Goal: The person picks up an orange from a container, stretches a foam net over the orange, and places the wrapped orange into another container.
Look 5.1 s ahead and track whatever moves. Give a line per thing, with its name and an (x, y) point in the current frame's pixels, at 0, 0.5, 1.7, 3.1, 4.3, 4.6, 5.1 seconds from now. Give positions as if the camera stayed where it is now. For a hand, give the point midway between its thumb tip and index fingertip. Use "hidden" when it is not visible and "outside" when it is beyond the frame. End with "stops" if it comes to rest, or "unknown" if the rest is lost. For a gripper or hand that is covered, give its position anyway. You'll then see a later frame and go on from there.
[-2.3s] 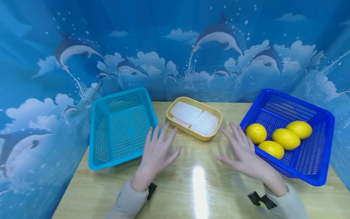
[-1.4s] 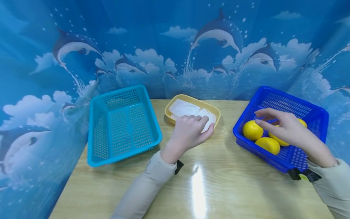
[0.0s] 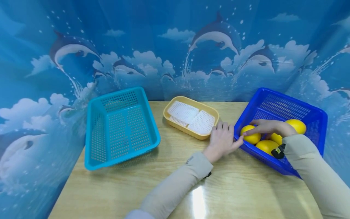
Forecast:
yellow orange: (250, 134) (249, 136) (255, 128) (227, 141) (196, 161) (194, 162) (193, 162)
left hand: (237, 134) (236, 134) (239, 133) (216, 156) (192, 156) (193, 156) (195, 158)
right hand: (248, 130) (246, 133) (250, 124) (222, 137) (191, 161) stops

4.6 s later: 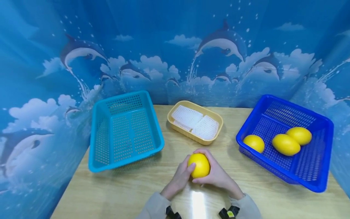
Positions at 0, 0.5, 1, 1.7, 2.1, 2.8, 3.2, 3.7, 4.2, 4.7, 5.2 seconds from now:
left hand: (196, 160) (199, 162) (199, 162) (199, 168) stops
right hand: (193, 166) (193, 167) (195, 166) (197, 165) (201, 166) (206, 157) (208, 147) (205, 131) (198, 123) (197, 128) (199, 131)

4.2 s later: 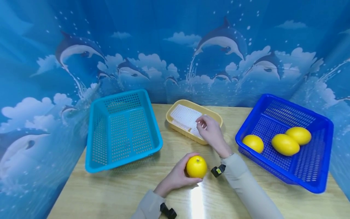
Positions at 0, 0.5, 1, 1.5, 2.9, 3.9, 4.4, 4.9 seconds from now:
white foam net: (199, 128) (199, 128) (199, 128) (202, 126) (200, 127) (204, 126) (203, 129) (202, 138)
left hand: (200, 167) (200, 166) (200, 167) (200, 166) (200, 167) (199, 166) (194, 158) (190, 150)
right hand: (197, 123) (196, 127) (198, 130) (198, 130) (203, 130) (211, 120) (211, 124) (212, 134)

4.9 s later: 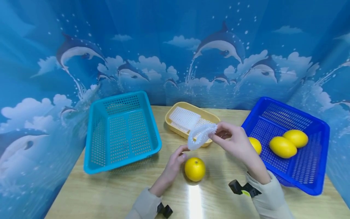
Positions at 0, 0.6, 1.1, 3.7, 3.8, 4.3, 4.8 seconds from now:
white foam net: (201, 136) (198, 147) (196, 152) (197, 165) (196, 165) (195, 166) (195, 169)
left hand: (189, 151) (188, 148) (184, 147) (178, 154) (179, 155) (180, 157) (182, 157)
right hand: (210, 135) (208, 146) (208, 152) (207, 153) (207, 154) (203, 157) (202, 159)

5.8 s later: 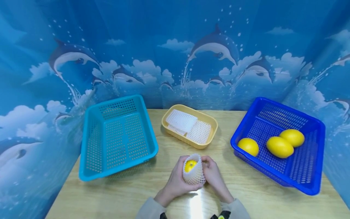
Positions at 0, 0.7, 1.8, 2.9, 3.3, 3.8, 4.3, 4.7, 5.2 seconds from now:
yellow orange: (192, 170) (189, 169) (188, 167) (189, 167) (186, 166) (186, 166) (186, 166) (186, 164) (188, 162)
white foam net: (194, 171) (190, 170) (190, 168) (189, 169) (187, 168) (188, 168) stops
left hand: (197, 170) (192, 170) (191, 167) (191, 166) (189, 166) (189, 166) (188, 166) (186, 163) (188, 160)

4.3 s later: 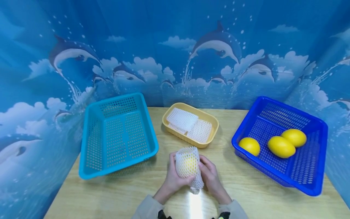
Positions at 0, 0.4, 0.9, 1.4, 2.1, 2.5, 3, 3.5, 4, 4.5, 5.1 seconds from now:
yellow orange: (187, 165) (187, 164) (189, 162) (190, 162) (191, 160) (192, 160) (188, 162) (179, 163) (153, 160) (129, 149) (103, 128)
white foam net: (189, 168) (188, 167) (190, 165) (190, 165) (192, 163) (192, 161) (189, 163) (179, 165) (153, 162) (129, 150) (103, 129)
left hand: (188, 165) (187, 163) (188, 159) (184, 159) (185, 157) (183, 155) (186, 155) (179, 156) (154, 152) (128, 141) (102, 121)
right hand: (195, 159) (196, 160) (199, 157) (199, 159) (200, 158) (201, 157) (197, 158) (191, 157) (177, 145) (154, 135) (150, 125)

